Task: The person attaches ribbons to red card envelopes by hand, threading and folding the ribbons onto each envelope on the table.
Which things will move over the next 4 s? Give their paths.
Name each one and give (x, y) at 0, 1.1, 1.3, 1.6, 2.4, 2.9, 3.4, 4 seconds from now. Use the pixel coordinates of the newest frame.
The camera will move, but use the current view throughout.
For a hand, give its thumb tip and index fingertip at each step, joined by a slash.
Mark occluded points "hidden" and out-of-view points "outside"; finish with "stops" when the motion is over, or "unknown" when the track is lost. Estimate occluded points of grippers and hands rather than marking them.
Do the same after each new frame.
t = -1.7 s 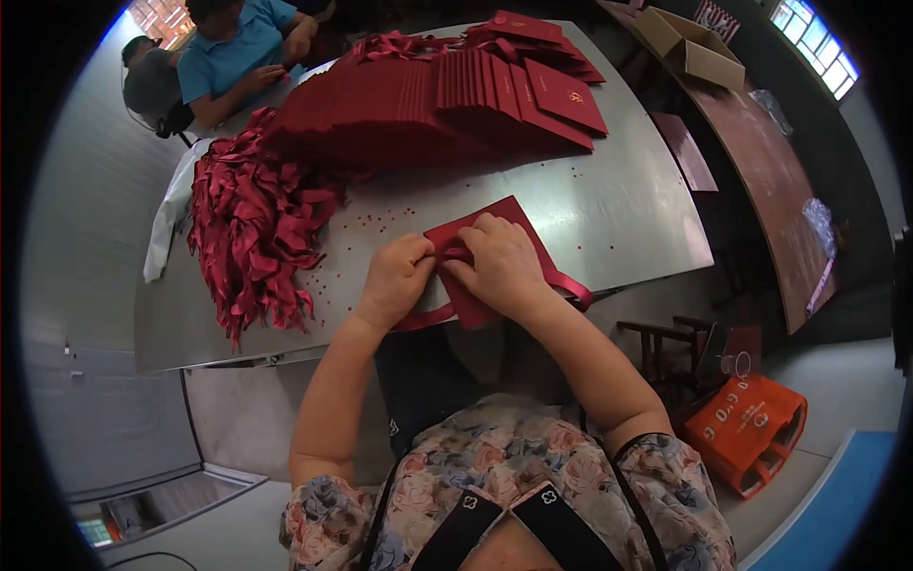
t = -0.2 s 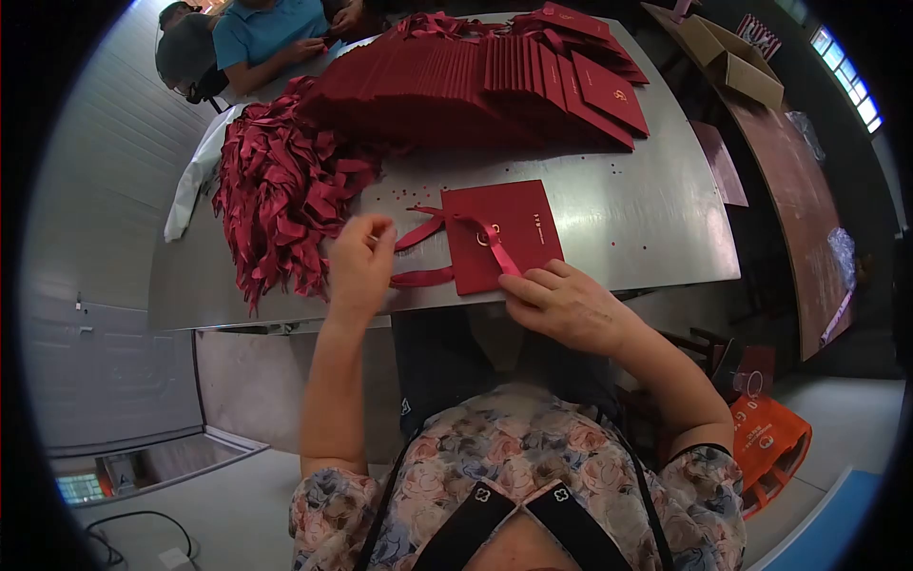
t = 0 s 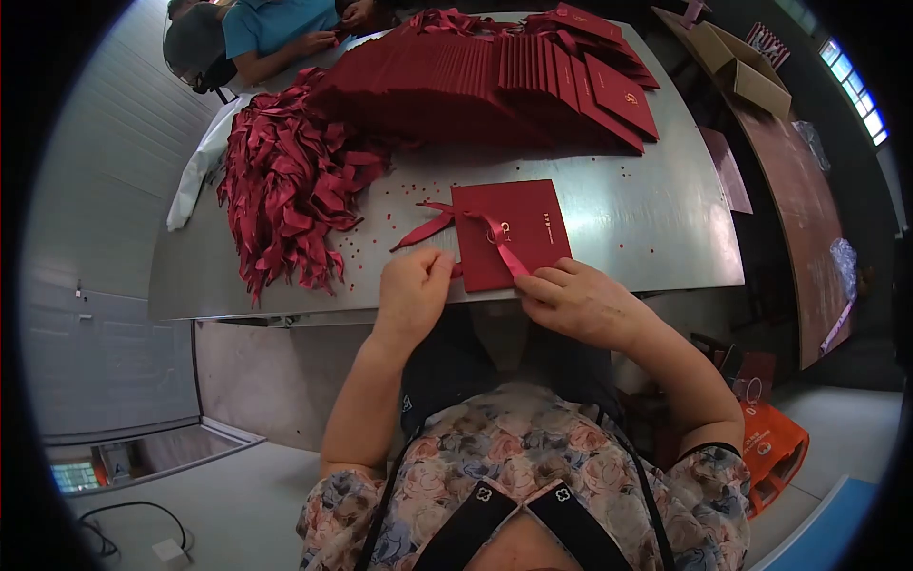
red paper gift envelope with gold logo: (511, 234) (532, 232) (538, 229) (521, 210) (530, 223) (538, 225) (542, 220) (529, 215)
red satin ribbon: (502, 246) (516, 204) (526, 204) (527, 202) (529, 204) (536, 204) (537, 206) (522, 207)
left hand: (445, 258)/(444, 262) (484, 245)/(483, 242) (487, 244)/(484, 241) (487, 233)/(480, 225) (485, 242)/(480, 228) (494, 241)/(492, 226) (502, 254)/(501, 230) (490, 257)/(490, 242)
right hand: (546, 312)/(539, 305) (529, 237)/(529, 233) (545, 227)/(545, 222) (565, 232)/(555, 221) (524, 269)/(521, 255) (528, 252)/(530, 247) (518, 256)/(521, 253) (511, 253)/(517, 254)

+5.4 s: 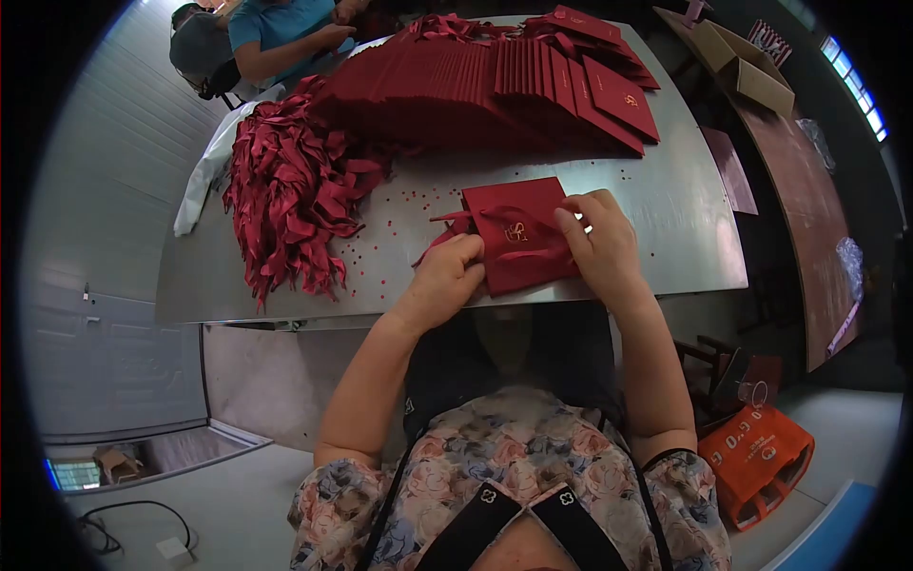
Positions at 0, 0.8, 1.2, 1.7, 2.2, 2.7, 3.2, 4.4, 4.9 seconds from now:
red paper gift envelope with gold logo: (522, 236) (514, 234) (515, 235) (508, 238) (500, 231) stops
red satin ribbon: (549, 240) (540, 238) (536, 239) (529, 241) (515, 235) (511, 237) (510, 235) (502, 237) (500, 233)
left hand: (480, 270)/(482, 262) (470, 272)/(469, 266) (465, 272)/(463, 267) (460, 277)/(458, 273) (445, 258)/(442, 252) (448, 258)/(443, 251) (447, 253)/(444, 247) (446, 251)/(448, 248) (442, 229)/(435, 224)
right hand: (560, 214)/(566, 206) (540, 185)/(536, 187) (555, 183)/(542, 178) (546, 191)/(538, 180) (522, 214)/(508, 187) (516, 218)/(499, 199) stops

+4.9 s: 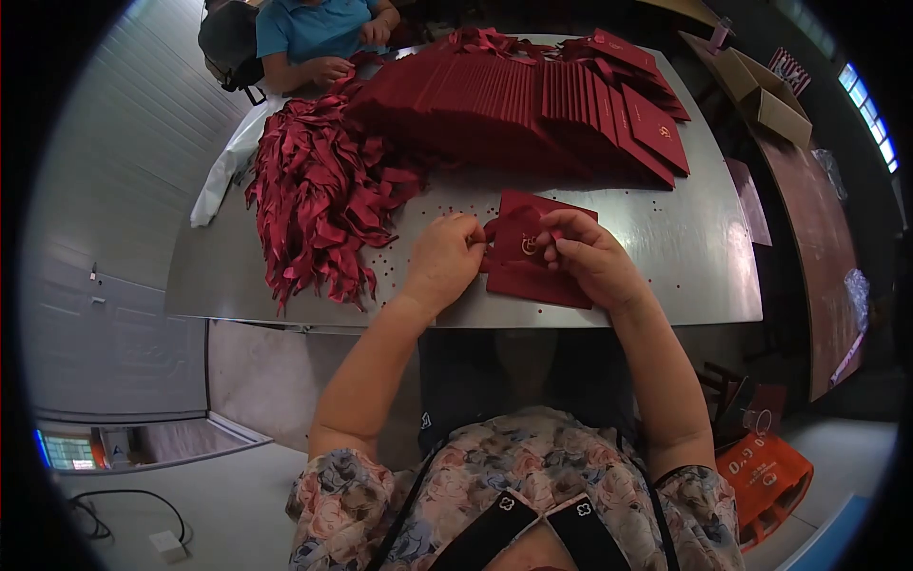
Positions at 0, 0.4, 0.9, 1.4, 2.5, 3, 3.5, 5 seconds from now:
red paper gift envelope with gold logo: (542, 251) (542, 252) (542, 251) (540, 253) (541, 253) (539, 255) (542, 259) (557, 291)
red satin ribbon: (539, 257) (540, 246) (539, 242) (538, 242) (523, 247) (501, 245) (517, 238) (510, 289)
left hand: (480, 248)/(474, 242) (483, 247)/(488, 236) (489, 244)/(488, 242) (483, 253)/(481, 241) (436, 234)/(436, 227) (408, 209)/(412, 185) (514, 258)/(518, 240) (490, 295)/(492, 245)
right hand: (560, 244)/(544, 221) (558, 246)/(544, 221) (556, 247)/(544, 222) (556, 248)/(543, 221) (577, 218)/(547, 209) (564, 234)/(538, 231) (563, 245)/(542, 237) (589, 345)/(582, 309)

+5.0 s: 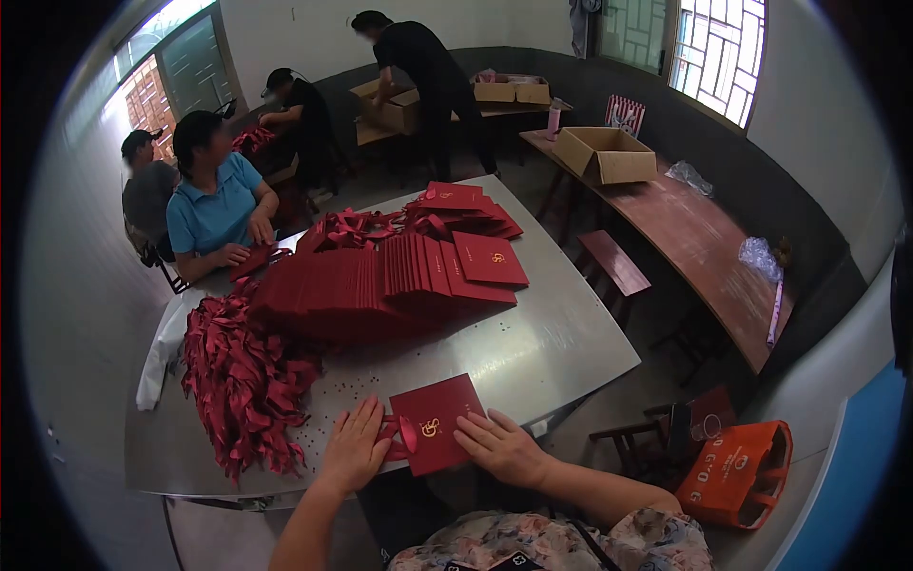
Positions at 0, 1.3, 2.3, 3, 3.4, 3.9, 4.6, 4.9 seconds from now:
red paper gift envelope with gold logo: (441, 424) (498, 337) (449, 204) stops
red satin ribbon: (407, 434) (463, 335) (420, 203) stops
left hand: (388, 443)/(378, 405) (343, 436)/(336, 420) (356, 442)/(341, 425) (358, 442)/(342, 429) (360, 442)/(343, 428) (352, 440)/(338, 432) (362, 347)/(354, 325) (424, 347)/(419, 328)
right hand: (479, 456)/(459, 432) (546, 357)/(530, 338) (456, 224)/(454, 209) (450, 357)/(444, 340) (456, 352)/(455, 343) (458, 337)/(459, 335) (486, 313)/(487, 305) (493, 308)/(509, 252)

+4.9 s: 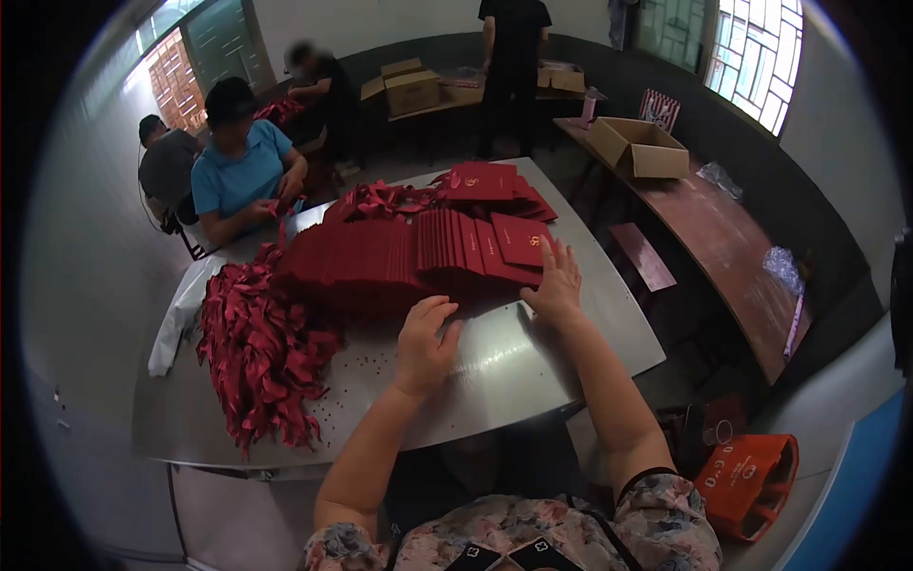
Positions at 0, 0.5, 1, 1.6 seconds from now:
red paper gift envelope with gold logo: (524, 240) (525, 259) (573, 241) (494, 360)
left hand: (456, 325)/(452, 306) (437, 323)/(435, 314) (428, 319)/(426, 314) (453, 364)/(450, 346)
right hand: (525, 291)/(545, 236) (532, 298)/(528, 260) (599, 240)/(595, 230) (520, 374)/(503, 371)

